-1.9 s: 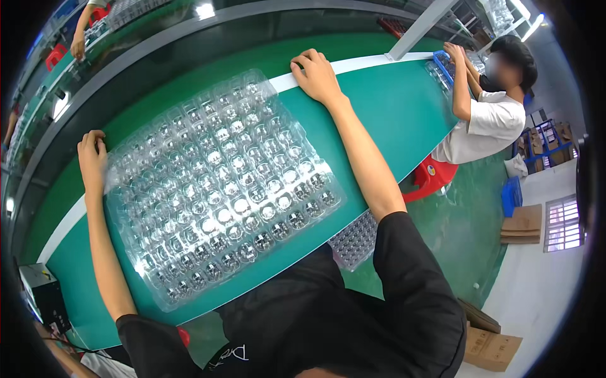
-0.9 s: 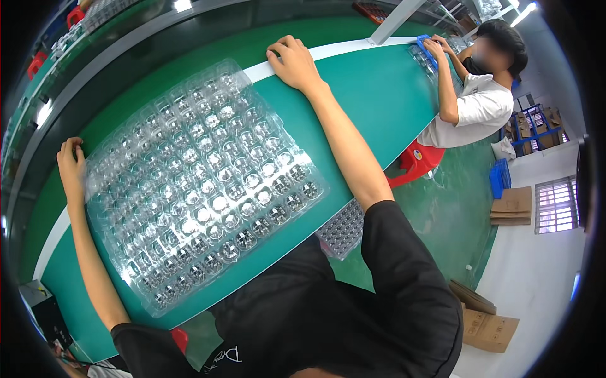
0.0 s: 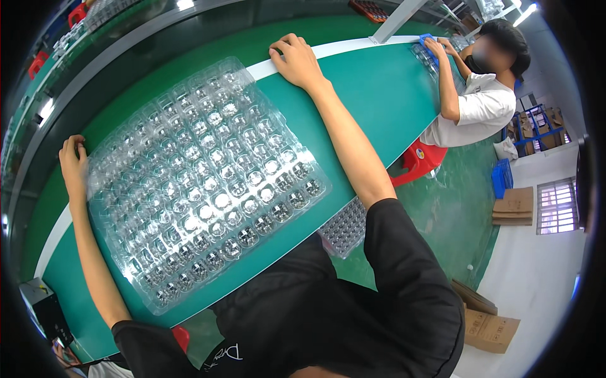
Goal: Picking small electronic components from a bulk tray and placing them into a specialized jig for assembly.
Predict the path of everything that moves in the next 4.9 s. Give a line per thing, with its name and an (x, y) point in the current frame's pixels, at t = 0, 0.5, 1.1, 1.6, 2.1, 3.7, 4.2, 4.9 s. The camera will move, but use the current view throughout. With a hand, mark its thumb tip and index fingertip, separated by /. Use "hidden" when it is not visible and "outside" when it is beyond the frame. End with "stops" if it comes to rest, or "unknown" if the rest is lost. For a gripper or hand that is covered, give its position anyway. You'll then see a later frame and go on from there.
left hand: (78, 143)/(78, 140) (78, 144)/(78, 139) (78, 144)/(79, 140) (78, 144)/(78, 139) (78, 143)/(78, 139) (78, 143)/(78, 138) (72, 136)/(75, 130) (161, 222)/(153, 219)
right hand: (272, 53)/(273, 50) (272, 52)/(272, 50) (272, 53)/(273, 50) (272, 52)/(272, 50) (273, 52)/(273, 50) (272, 52)/(272, 49) (271, 59)/(271, 54) (243, 197)/(227, 188)

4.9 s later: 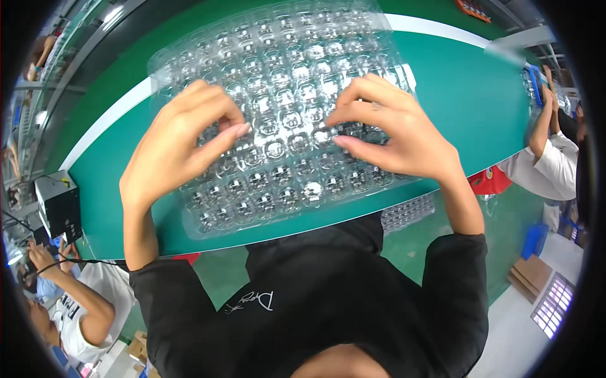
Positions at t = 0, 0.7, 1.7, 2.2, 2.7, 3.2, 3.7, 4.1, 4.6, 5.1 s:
orange assembly jig: (473, 9) (473, 9) (473, 9) (473, 9) (473, 9) outside (463, 1) (471, 13) (468, 10) (449, 1)
small metal electronic component: hidden (266, 176) (297, 52) outside outside outside outside (433, 12) outside outside
small metal electronic component: hidden (278, 180) (286, 172) (423, 21) (470, 21) (463, 7) (464, 19) (467, 27) (465, 14) outside
left hand: (241, 137)/(233, 130) (254, 184)/(251, 175) (272, 57)/(265, 55) outside outside outside outside (427, 7)/(416, 6) outside outside
right hand: (349, 141)/(339, 124) (291, 190)/(288, 171) (298, 163)/(296, 155) (422, 23)/(418, 23) (470, 16)/(467, 18) (469, 5)/(464, 5) (471, 15)/(468, 17) (472, 22)/(469, 25) (464, 10)/(462, 10) outside

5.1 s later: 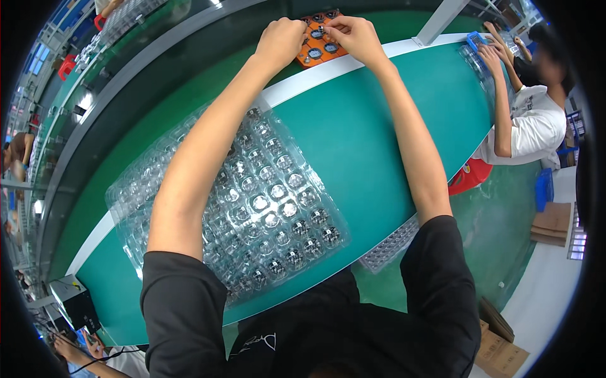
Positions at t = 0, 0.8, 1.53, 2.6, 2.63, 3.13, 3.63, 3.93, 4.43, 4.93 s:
orange assembly jig: (320, 40) (285, 50) (293, 65) (293, 65) (293, 65) (284, 56) (277, 58) (271, 60) (264, 62) (260, 61)
small metal electronic component: (307, 34) hidden hidden (268, 55) stops
small metal electronic component: (321, 29) (295, 37) hidden (287, 46) stops
small metal electronic component: hidden hidden hidden (289, 149) (290, 119) (291, 35) (285, 41) (281, 43) (274, 48) (266, 53)
small metal electronic component: hidden hidden hidden (330, 56) (329, 49) (305, 36) (296, 39) (291, 41) (284, 43) (284, 46)
left hand: (303, 35)/(300, 33) (278, 40)/(273, 37) (179, 130)/(178, 125) (287, 149)/(278, 143) (282, 120)/(275, 113) (293, 38)/(288, 36) (273, 45)/(275, 43) (268, 46)/(269, 46) (270, 48)/(269, 44) (202, 61)/(195, 52)
right hand: (327, 28)/(326, 26) (302, 32)/(298, 29) (308, 109)/(302, 101) (333, 62)/(331, 61) (333, 50)/(332, 49) (312, 33)/(310, 31) (301, 36)/(299, 32) (293, 36)/(293, 33) (287, 40)/(283, 36) (284, 35)/(282, 27)

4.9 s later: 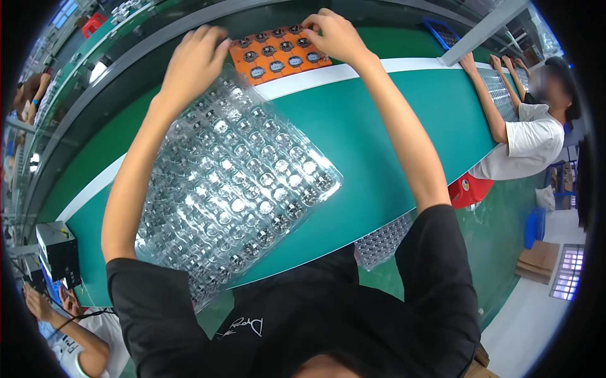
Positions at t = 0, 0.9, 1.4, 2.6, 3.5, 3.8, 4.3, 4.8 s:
clear plastic component tray: (227, 184) (228, 201) (190, 213) stops
orange assembly jig: (279, 53) (84, 173) stops
small metal electronic component: hidden hidden hidden (155, 113) (144, 121) (141, 124) (117, 144) (94, 168)
small metal electronic component: hidden hidden hidden (163, 108) (151, 116) (151, 117) (140, 126) (115, 153)
left hand: (226, 43)/(222, 34) (224, 89)/(219, 85) (158, 245)/(153, 236) (149, 114)/(150, 109) (138, 126)/(139, 115) (134, 130)/(136, 119) (128, 137)/(126, 127) (185, 281)/(176, 271)
right hand: (305, 33)/(304, 25) (320, 151)/(320, 128) (267, 212)/(261, 190) (165, 100)/(169, 92) (153, 110)/(154, 105) (147, 113)/(150, 108) (143, 121)/(147, 109) (219, 284)/(212, 271)

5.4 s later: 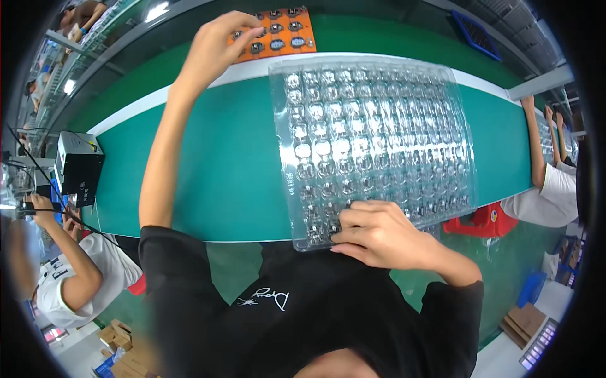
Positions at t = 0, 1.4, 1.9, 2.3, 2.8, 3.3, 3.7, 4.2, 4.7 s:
clear plastic component tray: (377, 146) (377, 146) (377, 146) (377, 146) (377, 146) (377, 146) (377, 146) (385, 156) (355, 149)
orange assembly jig: (270, 34) (270, 34) (232, 40) (224, 43) (216, 47) (207, 49) (201, 50) (214, 52) (214, 52)
small metal electronic component: (262, 27) (207, 56) (207, 56) (207, 56) (207, 56) (207, 56) (207, 56) (207, 56) hidden
small metal electronic component: (334, 236) (273, 44) (264, 48) (254, 49) (244, 52) (232, 55) (220, 54) (220, 54) hidden
left hand: (258, 33)/(257, 25) (242, 36)/(243, 35) (188, 48)/(194, 49) (187, 49)/(195, 51) (183, 48)/(191, 50) (177, 48)/(188, 48) (163, 53)/(170, 50) (252, 94)/(255, 80) (235, 74)/(240, 71)
right hand: (340, 249)/(342, 239) (273, 38)/(277, 32) (264, 44)/(267, 40) (255, 45)/(255, 41) (242, 48)/(244, 44) (231, 52)/(232, 49) (251, 33)/(256, 27) (479, 129)/(476, 126) (447, 94)/(442, 94)

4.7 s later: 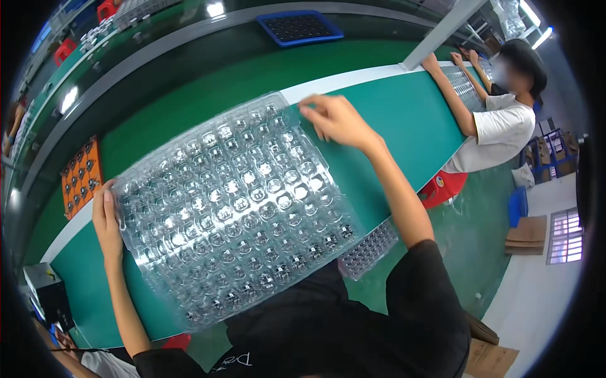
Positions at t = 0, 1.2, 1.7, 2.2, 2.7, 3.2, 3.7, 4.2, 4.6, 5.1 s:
left hand: (106, 194)/(113, 184) (121, 181)/(126, 167) (122, 181)/(125, 171) (125, 180)/(128, 170) (124, 181)/(128, 170) (122, 181)/(125, 173) (123, 192)/(126, 211) (122, 191)/(128, 211) stops
right hand: (305, 112)/(303, 112) (309, 86)/(310, 72) (299, 90)/(303, 76) (300, 86)/(293, 87) (300, 85)/(293, 85) (302, 93)/(301, 94) (297, 96)/(309, 113) (294, 97)/(311, 111) (295, 95)/(313, 109) (297, 97)/(309, 115)

